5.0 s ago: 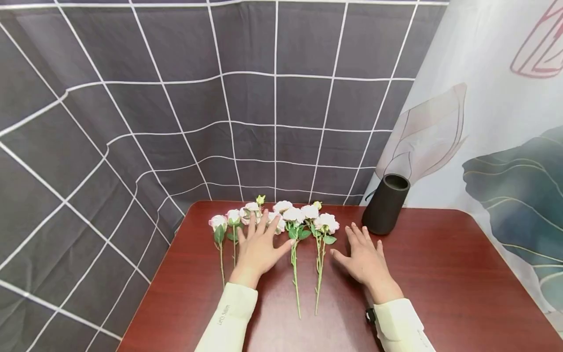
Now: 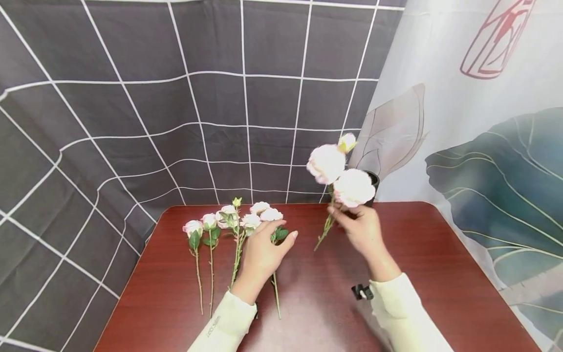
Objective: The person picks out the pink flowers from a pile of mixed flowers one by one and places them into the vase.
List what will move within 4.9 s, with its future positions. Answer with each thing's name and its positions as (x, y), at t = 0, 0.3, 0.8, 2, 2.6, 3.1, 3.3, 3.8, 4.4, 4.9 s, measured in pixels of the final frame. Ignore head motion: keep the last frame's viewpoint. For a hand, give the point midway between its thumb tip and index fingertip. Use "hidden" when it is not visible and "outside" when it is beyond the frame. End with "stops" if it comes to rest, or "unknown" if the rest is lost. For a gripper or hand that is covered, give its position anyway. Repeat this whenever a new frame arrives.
pink flower stem with two blooms and a bud: (337, 194) (389, 147) (417, 111) (374, 153) (371, 161) stops
left hand: (294, 228) (275, 236) (257, 251) (255, 259) (255, 259) (257, 257) (259, 258) (274, 250) (280, 248) (287, 246)
right hand: (335, 209) (378, 165) (409, 130) (378, 168) (380, 171) (383, 178) (384, 194) (329, 237) (311, 260) (310, 263)

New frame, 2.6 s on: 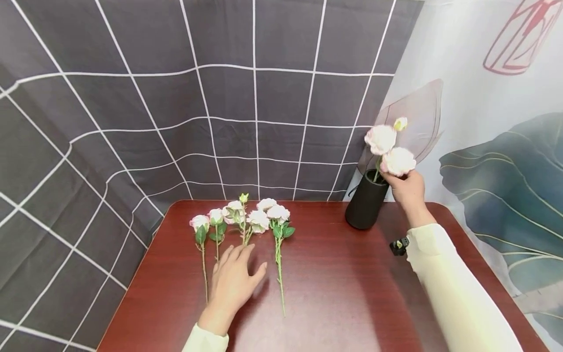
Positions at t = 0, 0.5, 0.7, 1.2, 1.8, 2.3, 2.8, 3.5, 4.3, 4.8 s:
leafy pink flower stem with two blooms: (279, 234) (279, 234) (279, 234) (279, 234) (283, 239) (286, 239) (291, 232) (291, 240) (296, 234) (320, 221)
left hand: (261, 257) (263, 255) (265, 256) (280, 247) (286, 246) (294, 244) (296, 236) (304, 240) (307, 234) (304, 240)
right hand: (392, 171) (394, 178) (395, 194) (337, 236) (318, 260) (317, 263) (311, 261) (309, 248) (308, 241) (324, 232)

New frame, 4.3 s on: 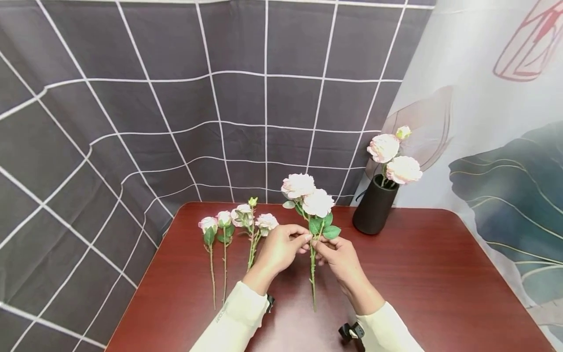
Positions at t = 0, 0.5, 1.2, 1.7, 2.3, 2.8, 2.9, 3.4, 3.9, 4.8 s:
leafy pink flower stem with two blooms: (314, 229) (330, 220) (430, 118) (398, 139) (386, 157) (387, 155) (387, 154) (383, 158) (381, 163) (379, 168)
left hand: (314, 237) (312, 243) (293, 269) (297, 279) (304, 280) (291, 274) (287, 270) (274, 259) (272, 260) (259, 263)
right hand: (315, 244) (331, 236) (421, 136) (400, 153) (388, 175) (391, 172) (391, 172) (389, 176) (388, 181) (386, 180)

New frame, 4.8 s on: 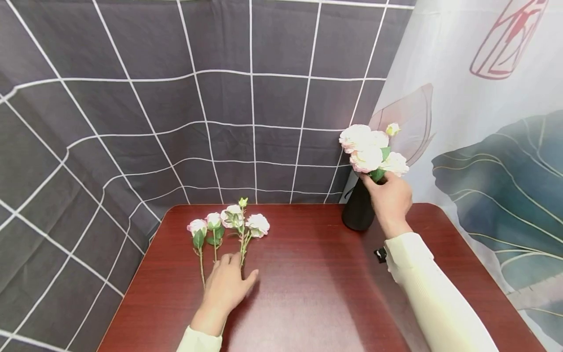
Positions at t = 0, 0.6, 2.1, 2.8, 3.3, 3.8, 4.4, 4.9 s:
long pink flower stem with two blooms and a bud: (244, 240) (244, 240) (267, 237) (292, 234) (298, 234) (359, 195) (456, 131) (452, 125)
left hand: (250, 264) (246, 271) (270, 252) (293, 257) (299, 258) (295, 258) (293, 261) (290, 263)
right hand: (373, 177) (341, 247) (297, 265) (294, 243) (301, 246) unknown

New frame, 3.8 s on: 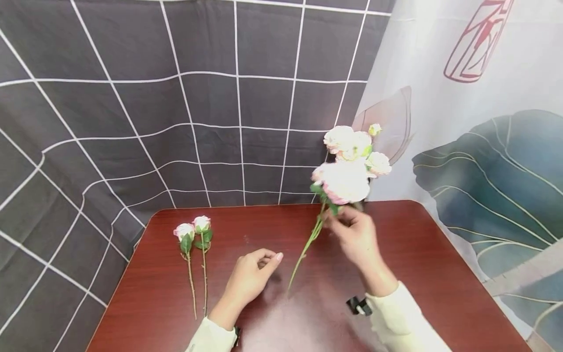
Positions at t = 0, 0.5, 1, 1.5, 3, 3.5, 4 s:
long pink flower stem with two blooms and a bud: (346, 192) (433, 130) (429, 125) (397, 147) (368, 169) (388, 167) (388, 161)
left hand: (285, 258) (283, 261) (281, 263) (281, 262) (278, 264) (278, 264) (274, 266)

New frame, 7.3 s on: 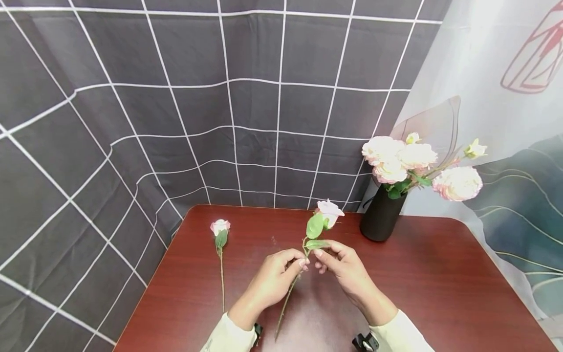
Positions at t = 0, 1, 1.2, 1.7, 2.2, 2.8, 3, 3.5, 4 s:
single pink rose: (311, 246) (321, 244) (325, 244) (415, 186) (470, 148) (429, 168) (418, 174) (417, 186) (421, 188)
left hand: (310, 264) (318, 263) (319, 265) (298, 275) (295, 278) (291, 278) (290, 278) (288, 279) (282, 275)
right hand: (318, 253) (323, 251) (328, 249) (415, 190) (476, 150) (433, 169) (421, 179) (416, 189) (415, 195)

